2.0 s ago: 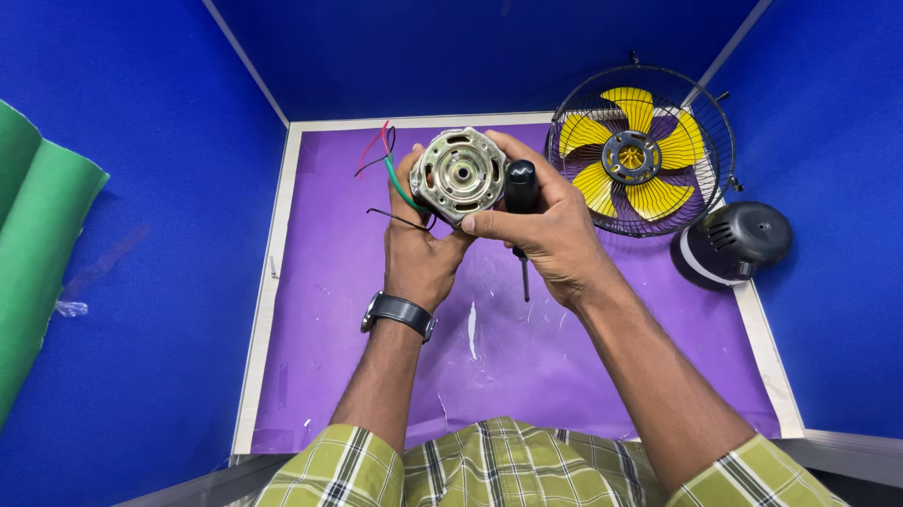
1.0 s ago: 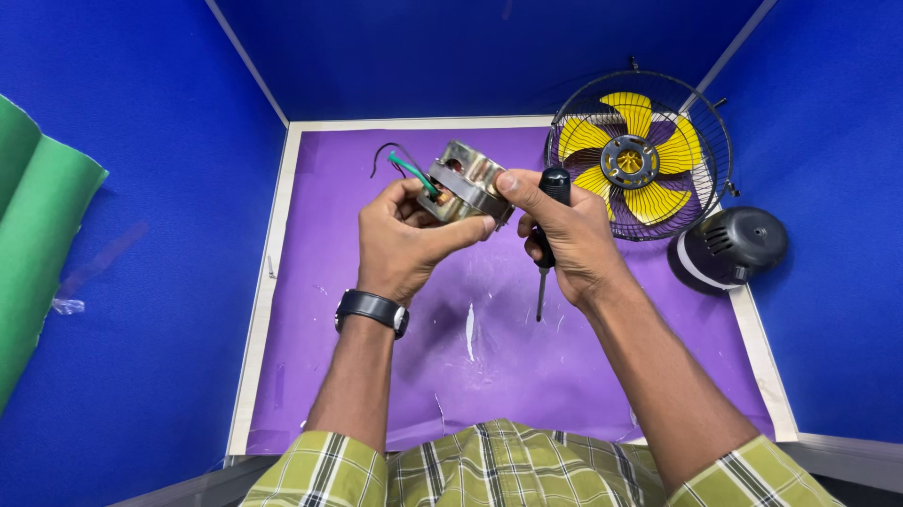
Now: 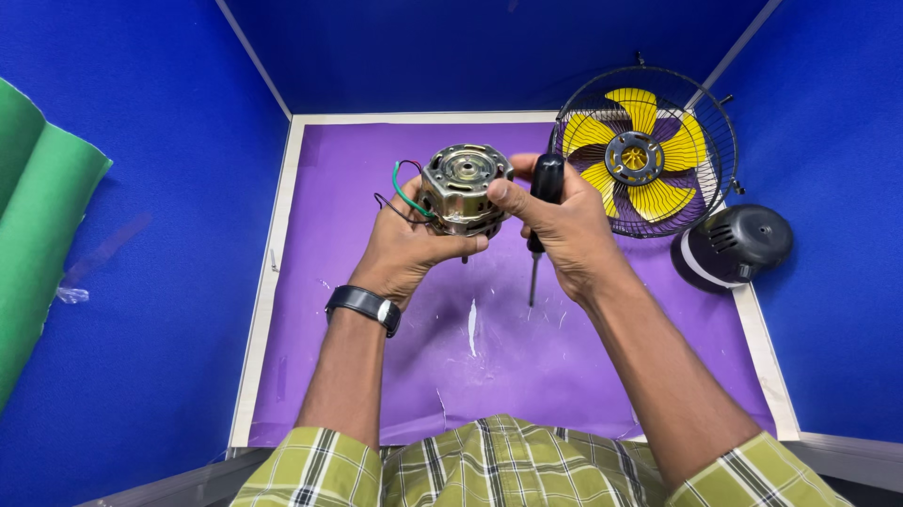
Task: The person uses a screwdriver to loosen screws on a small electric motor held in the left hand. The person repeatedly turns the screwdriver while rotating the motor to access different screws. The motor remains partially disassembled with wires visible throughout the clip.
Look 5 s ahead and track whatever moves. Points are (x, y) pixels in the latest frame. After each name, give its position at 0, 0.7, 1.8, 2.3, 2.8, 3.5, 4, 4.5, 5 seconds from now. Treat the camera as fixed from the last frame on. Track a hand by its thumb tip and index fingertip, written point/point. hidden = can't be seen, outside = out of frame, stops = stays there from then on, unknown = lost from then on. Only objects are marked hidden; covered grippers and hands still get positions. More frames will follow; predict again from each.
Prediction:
metal electric motor with wires: (466, 189) (465, 233) (467, 240) (470, 238) (470, 237) (472, 232) (456, 229) (433, 219) (414, 206)
black-handled screwdriver: (540, 220) (523, 253) (520, 254) (523, 250) (522, 250) (529, 250) (518, 243) (544, 155) (563, 131)
left hand: (481, 243)/(456, 180) (454, 219)/(437, 224) (452, 221)/(455, 234) (456, 225)/(464, 240) (458, 223)/(462, 234) (475, 215)/(478, 224) (453, 216)/(465, 215) (414, 200)/(443, 201) (387, 191)/(434, 185)
right hand: (496, 189)/(506, 171) (491, 231)/(490, 220) (483, 223)/(483, 219) (484, 215)/(484, 223) (484, 214)/(484, 221) (498, 212)/(499, 222) (483, 219)/(484, 218) (573, 93)/(559, 119) (599, 72)/(591, 79)

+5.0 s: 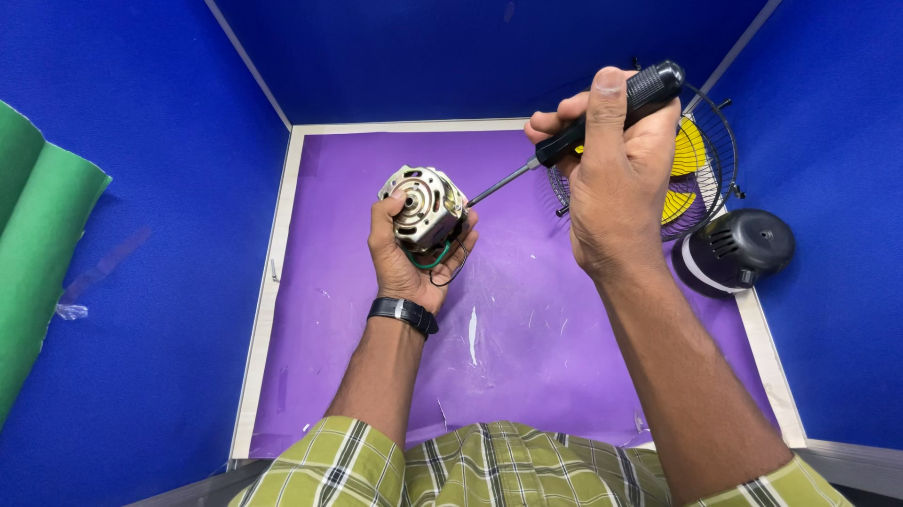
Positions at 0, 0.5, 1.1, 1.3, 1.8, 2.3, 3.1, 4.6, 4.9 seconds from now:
metal electric motor with wires: (425, 210) (432, 211) (432, 210) (422, 207) (407, 200) (406, 202) (407, 201) (445, 262) (445, 265)
black-handled screwdriver: (576, 137) (562, 144) (564, 138) (553, 143) (551, 137) (546, 142) (543, 145) (533, 284) (524, 293)
left hand: (399, 195)/(443, 189) (412, 198)/(445, 195) (414, 196)/(447, 192) (400, 192)/(438, 183) (390, 190)/(416, 178) (390, 192)/(406, 179) (393, 192)/(408, 179) (469, 293)/(416, 256) (470, 296)/(389, 264)
right hand: (613, 79)/(604, 86) (592, 88)/(588, 94) (576, 78)/(579, 85) (554, 117)/(571, 102) (555, 109)/(569, 94) (549, 118)/(566, 105) (543, 124)/(559, 108) (528, 292)/(531, 284) (521, 302)/(521, 293)

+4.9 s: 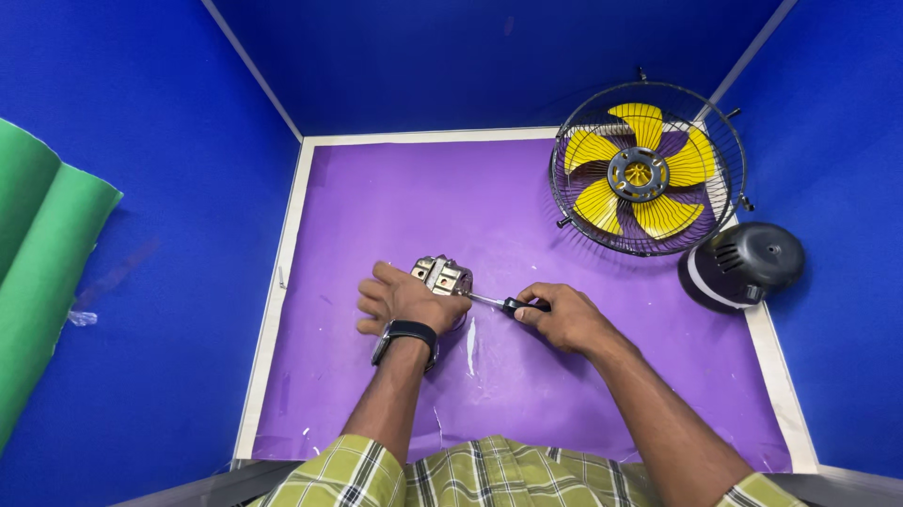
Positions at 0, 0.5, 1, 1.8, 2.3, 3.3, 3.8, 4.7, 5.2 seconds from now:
black-handled screwdriver: (522, 307) (513, 311) (518, 303) (528, 285) (508, 288) (504, 292) (506, 292) (504, 296) (498, 315)
left hand: (467, 310)/(387, 277) (464, 319)/(410, 283) (461, 314)/(418, 283) (454, 304)/(414, 268) (450, 302)/(412, 268) (452, 301)/(415, 271) (440, 267)/(408, 261) (447, 278)/(422, 263) (444, 281)/(420, 263)
right hand: (518, 316)/(519, 306) (506, 321)/(507, 308) (508, 305)/(511, 305) (514, 279)/(520, 303) (490, 283)/(517, 319) (486, 289)/(512, 321) (486, 293)/(503, 310) (482, 295)/(521, 327) (476, 290)/(492, 333)

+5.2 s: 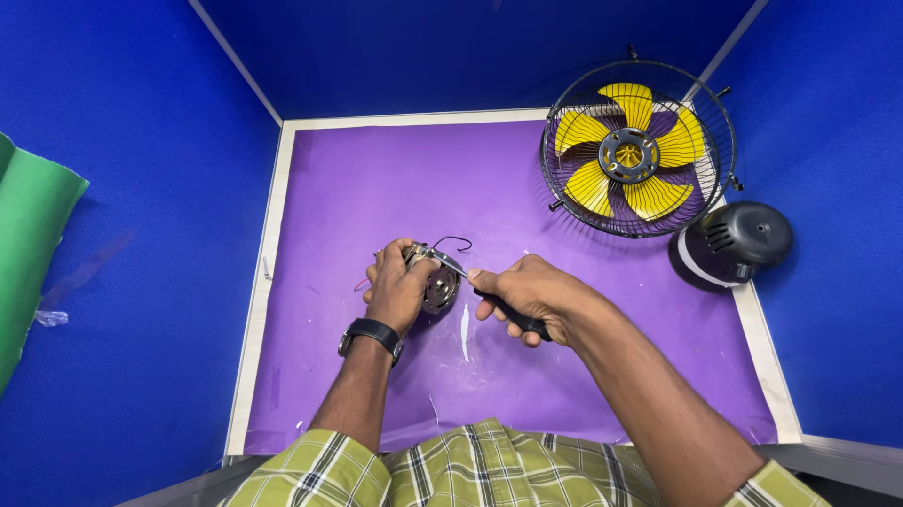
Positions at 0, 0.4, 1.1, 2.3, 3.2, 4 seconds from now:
black-handled screwdriver: (492, 297) (490, 299) (499, 275) (491, 298) (491, 301) (489, 310)
left hand: (436, 265)/(412, 247) (435, 266)/(410, 246) (454, 283)/(402, 252) (449, 289)/(401, 246) (453, 291)/(403, 252) (447, 294)/(392, 255)
right hand: (470, 273)/(486, 315) (481, 268)/(471, 319) (484, 284)/(492, 273) (468, 295)/(491, 295) (477, 302)/(498, 316) (487, 326)/(496, 309)

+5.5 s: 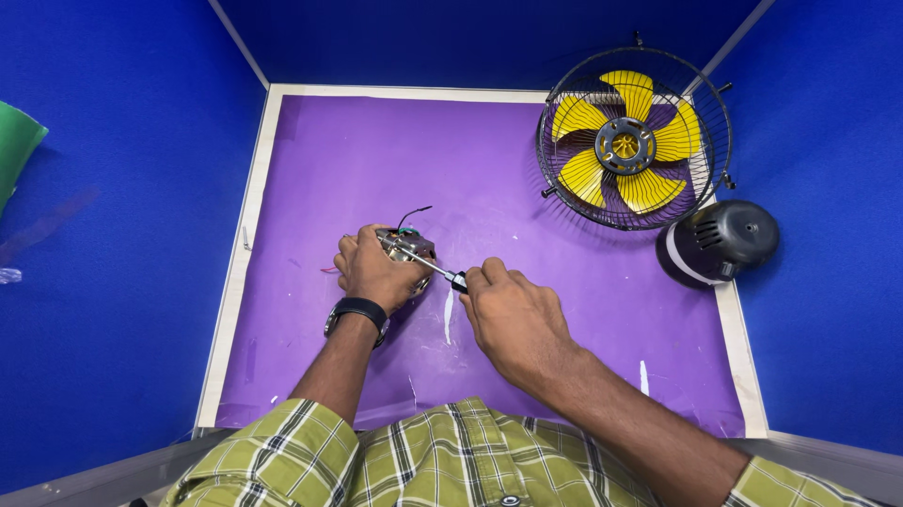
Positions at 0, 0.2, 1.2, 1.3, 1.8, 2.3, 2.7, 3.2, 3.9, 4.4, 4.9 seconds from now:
black-handled screwdriver: (470, 289) (466, 290) (462, 308) (464, 306) (471, 276) (463, 284) (459, 306) (461, 299) (461, 304) (465, 293) (466, 308)
right hand: (465, 301)/(480, 288) (458, 304)/(477, 296) (451, 278)/(442, 316) (443, 291)/(450, 307) (451, 281)/(471, 269) (440, 275)/(457, 312) (451, 277)/(434, 318) (438, 295)/(465, 317) (457, 278)/(446, 307) (446, 295)/(479, 319) (453, 290)/(448, 323)

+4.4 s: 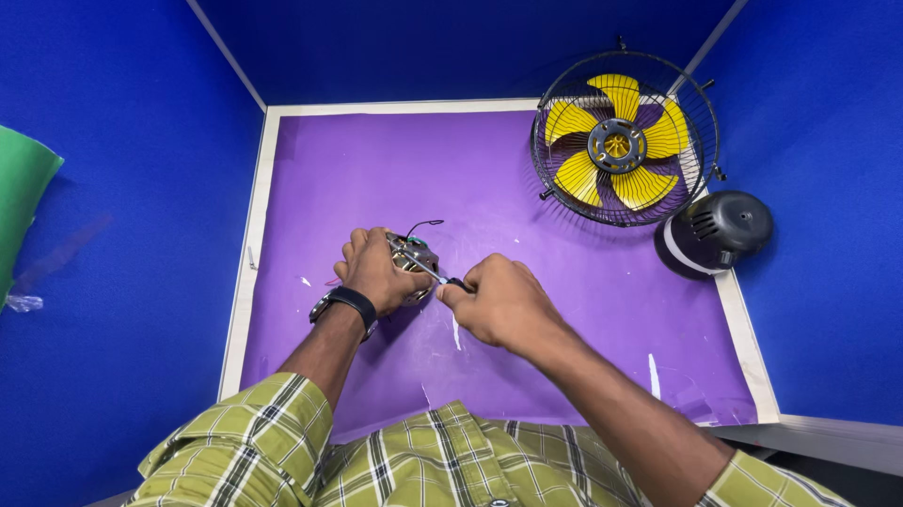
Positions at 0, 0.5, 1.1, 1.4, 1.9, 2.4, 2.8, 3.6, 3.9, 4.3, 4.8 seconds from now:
black-handled screwdriver: (464, 293) (467, 309) (459, 303) (472, 291) (473, 312) (474, 305) (461, 319) stops
right hand: (446, 296)/(480, 318) (453, 291)/(450, 324) (443, 287)/(452, 320) (457, 297)/(491, 316) (452, 314)/(479, 315) (458, 293)/(467, 317) (481, 318)/(448, 304) (486, 337)/(462, 335) (487, 319)/(486, 338) (501, 334)/(478, 346) (507, 342)/(488, 354)

